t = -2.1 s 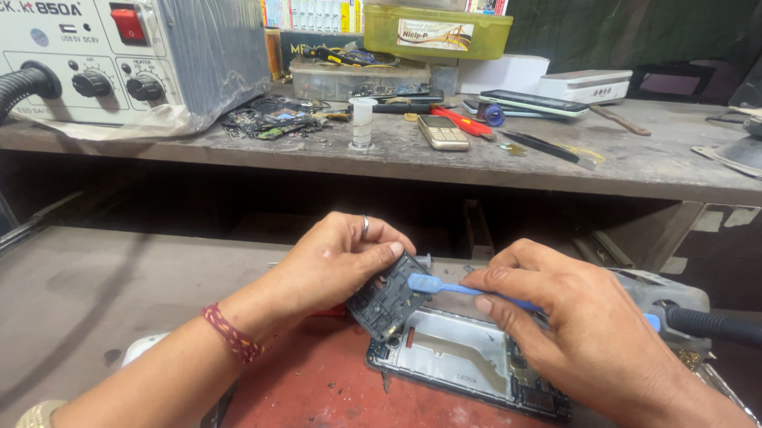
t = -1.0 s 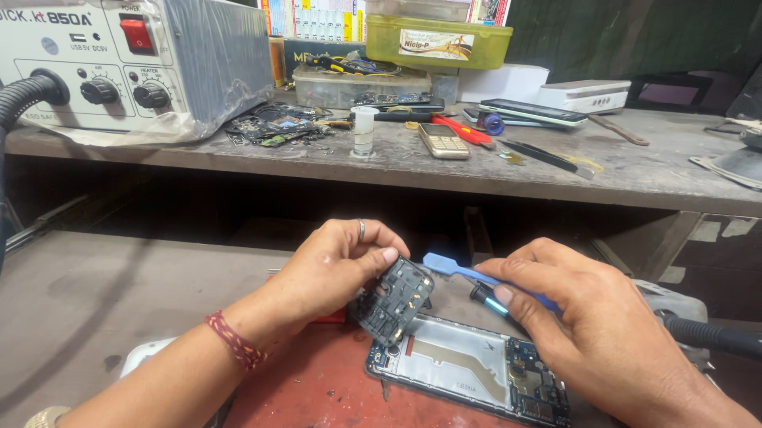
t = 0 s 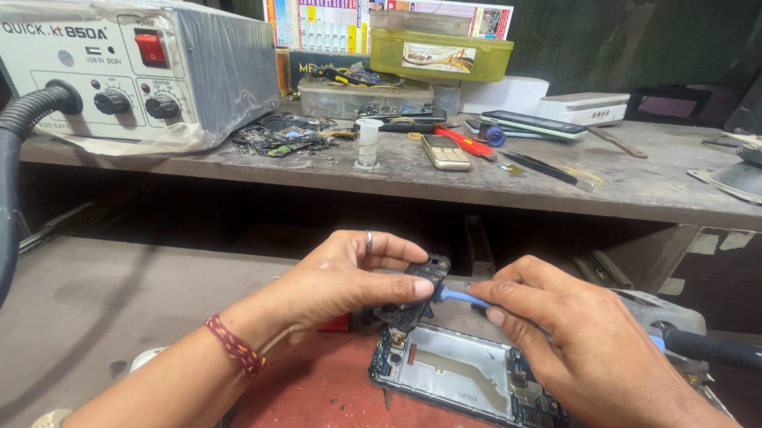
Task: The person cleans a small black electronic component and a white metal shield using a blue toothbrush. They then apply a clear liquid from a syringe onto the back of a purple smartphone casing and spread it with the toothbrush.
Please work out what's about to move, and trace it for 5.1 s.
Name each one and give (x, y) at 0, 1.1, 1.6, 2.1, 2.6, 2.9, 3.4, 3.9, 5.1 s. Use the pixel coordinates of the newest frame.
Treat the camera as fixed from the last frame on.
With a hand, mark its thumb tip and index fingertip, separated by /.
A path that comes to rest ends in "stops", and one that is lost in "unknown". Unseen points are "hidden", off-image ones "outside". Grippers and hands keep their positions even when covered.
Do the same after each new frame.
blue toothbrush: (522, 313) (544, 301) (541, 302) (527, 313) (531, 309) (516, 319) stops
left hand: (421, 289)/(422, 263) (404, 252)/(441, 267) (411, 268)/(439, 286) (398, 261)/(427, 278) (392, 258)/(423, 273) (393, 258)/(426, 274) (399, 257)/(426, 273) (399, 261)/(428, 275) (396, 260)/(420, 276)
right hand: (499, 322)/(478, 295) (507, 299)/(488, 274) (504, 302)/(485, 280) (494, 322)/(477, 301) (507, 316)/(480, 291) (493, 332)/(470, 304) (492, 335)/(466, 309) (489, 331)/(465, 306) (492, 333)/(465, 303)

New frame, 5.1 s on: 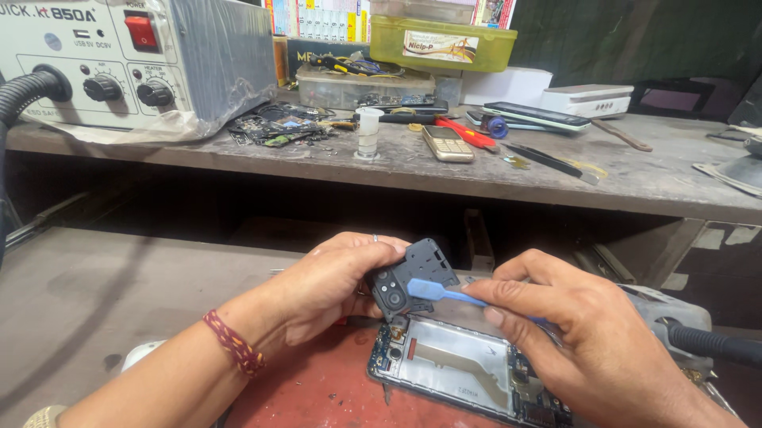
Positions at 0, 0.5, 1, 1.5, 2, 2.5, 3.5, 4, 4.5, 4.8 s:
blue toothbrush: (517, 311) (518, 306) (513, 310) (507, 312) (540, 288) (543, 289) (547, 297) (558, 302) (556, 298) (552, 297)
black plastic phone camera cover: (411, 281) (417, 278) (421, 283) (424, 293) (399, 256) (389, 261) (372, 296) hidden hidden hidden
opened smartphone chassis: (467, 370) (467, 370) (467, 370) (467, 370) (467, 370) (467, 370) (467, 370) (468, 367) (463, 372) (456, 383)
left hand: (398, 250)/(423, 265) (404, 252)/(434, 255) (409, 257)/(438, 259) (401, 220)/(441, 271) (395, 236)/(415, 233) (376, 259)/(393, 248) (378, 305)/(391, 293) (425, 323)/(439, 310) (428, 326)/(434, 322) (417, 343)/(424, 333)
right hand: (496, 324)/(468, 293) (497, 318)/(468, 291) (491, 322)/(464, 295) (485, 330)/(453, 300) (514, 292)/(501, 272) (516, 292)/(504, 274) (516, 303)/(506, 290) (523, 304)/(519, 288) (521, 295)/(520, 286) (522, 294)/(515, 279)

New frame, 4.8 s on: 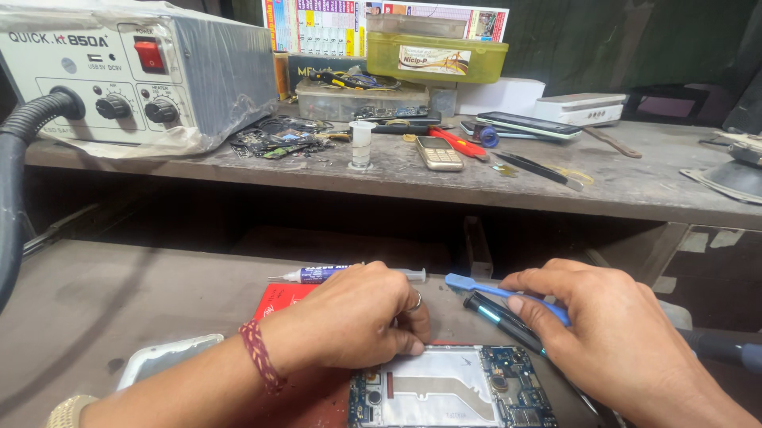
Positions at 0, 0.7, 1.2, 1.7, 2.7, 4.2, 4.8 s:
blue toothbrush: (545, 306) (538, 310) (517, 318) (495, 334) (493, 329) (502, 305) (508, 302)
silvery-white metal shield plate: (164, 366) (164, 366) (164, 366) (164, 366) (229, 389) (451, 319) (438, 333)
left hand: (414, 352)/(421, 342) (383, 294)/(397, 282) (314, 324)/(328, 286) (259, 354)/(268, 334) (232, 347)/(242, 335) (398, 285)/(409, 272) (392, 277)/(410, 260)
right hand: (516, 303)/(509, 289) (512, 312)/(507, 299) (501, 328)/(493, 308) (488, 351)/(461, 325) (481, 344)/(456, 319) (500, 316)/(483, 299) (494, 317)/(478, 291)

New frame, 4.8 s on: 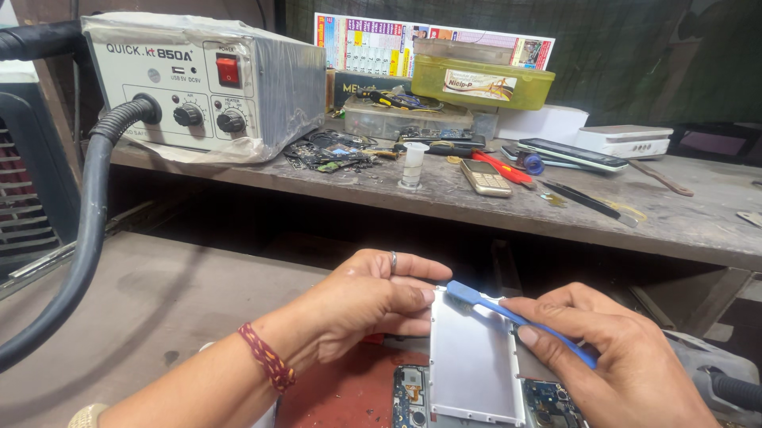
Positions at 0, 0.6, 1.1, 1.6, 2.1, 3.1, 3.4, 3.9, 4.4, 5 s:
blue toothbrush: (542, 329) (537, 337) (516, 382) (532, 389) (537, 367) (525, 361) (530, 354) (512, 370) (531, 356) (530, 358)
silvery-white metal shield plate: (474, 354) (465, 363) (454, 336) (437, 335) (419, 336) (390, 345) (395, 347) stops
left hand: (429, 294)/(445, 278) (431, 295)/(448, 285) (421, 277)/(440, 273) (405, 271)/(424, 269) (399, 269)/(415, 270) (401, 279)/(419, 285) (404, 286)/(425, 294) (408, 287)/(428, 292) (405, 291)/(427, 300) (407, 293)/(425, 300)
right hand: (527, 343)/(510, 315) (518, 361)/(492, 328) (506, 406)/(470, 378) (525, 409)/(497, 376) (526, 385)/(495, 353) (513, 372)/(485, 344) (509, 367)/(480, 336) (502, 378)/(476, 347) (502, 359)/(474, 333) (500, 361)/(473, 334)

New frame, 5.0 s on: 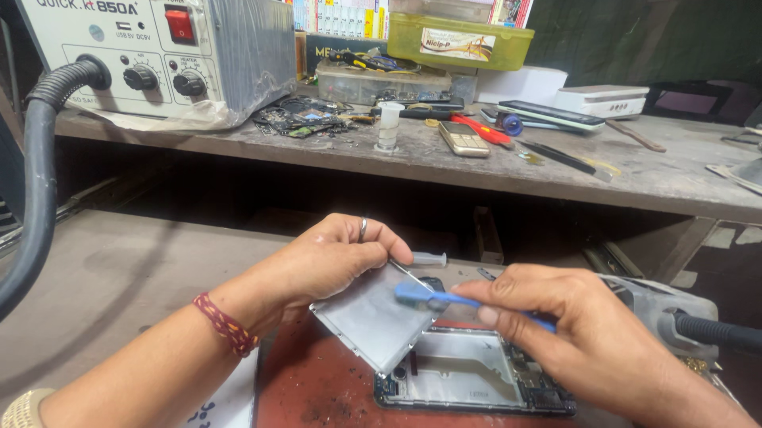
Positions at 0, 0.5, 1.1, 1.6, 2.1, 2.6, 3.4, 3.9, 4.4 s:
blue toothbrush: (506, 313) (495, 310) (466, 286) (478, 287) (494, 299) (483, 324) (494, 317) (519, 310) (563, 328)
silvery-white metal shield plate: (376, 314) (389, 310) (392, 294) (386, 302) (394, 307) (401, 325) (423, 350) (441, 333) (485, 338)
left hand: (383, 258)/(402, 264) (383, 256)/(409, 256) (376, 242)/(395, 236) (376, 238)/(392, 252) (379, 269)/(399, 256) (385, 274)/(410, 270) (404, 285)/(429, 280) (419, 308)/(441, 269) (452, 322)/(467, 263)
right hand: (476, 318)/(449, 294) (488, 324)/(441, 288) (462, 301)/(415, 265) (459, 296)/(433, 269) (472, 307)/(443, 283) (456, 337)/(421, 320) (467, 327)/(427, 304) (491, 324)/(453, 296) (541, 339)/(501, 303)

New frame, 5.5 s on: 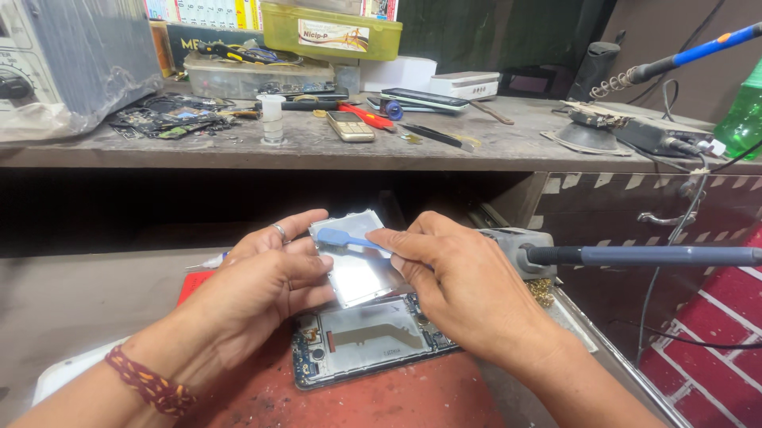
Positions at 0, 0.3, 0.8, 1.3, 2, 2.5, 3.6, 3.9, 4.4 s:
blue toothbrush: (411, 254) (417, 270) (407, 249) (388, 232) (385, 230) (388, 230) (384, 233) (383, 239) (382, 225)
silvery-white metal shield plate: (357, 257) (339, 255) (348, 263) (328, 242) (330, 262) (335, 272) (316, 258) (314, 256) (319, 238)
left hand: (327, 256)/(326, 216) (305, 246)/(310, 214) (309, 245)/(327, 222) (278, 227)/(298, 210) (281, 237)/(305, 221) (295, 244)/(324, 234) (282, 251)/(300, 216) (283, 247)/(302, 220) (288, 228)/(304, 203)
right hand: (399, 261)/(372, 237) (396, 279)/(364, 257) (405, 263)/(362, 237) (376, 245)/(340, 223) (356, 236)/(325, 218) (370, 235)/(342, 220) (366, 243)/(342, 227) (368, 247)/(344, 233) (370, 231)/(345, 219)

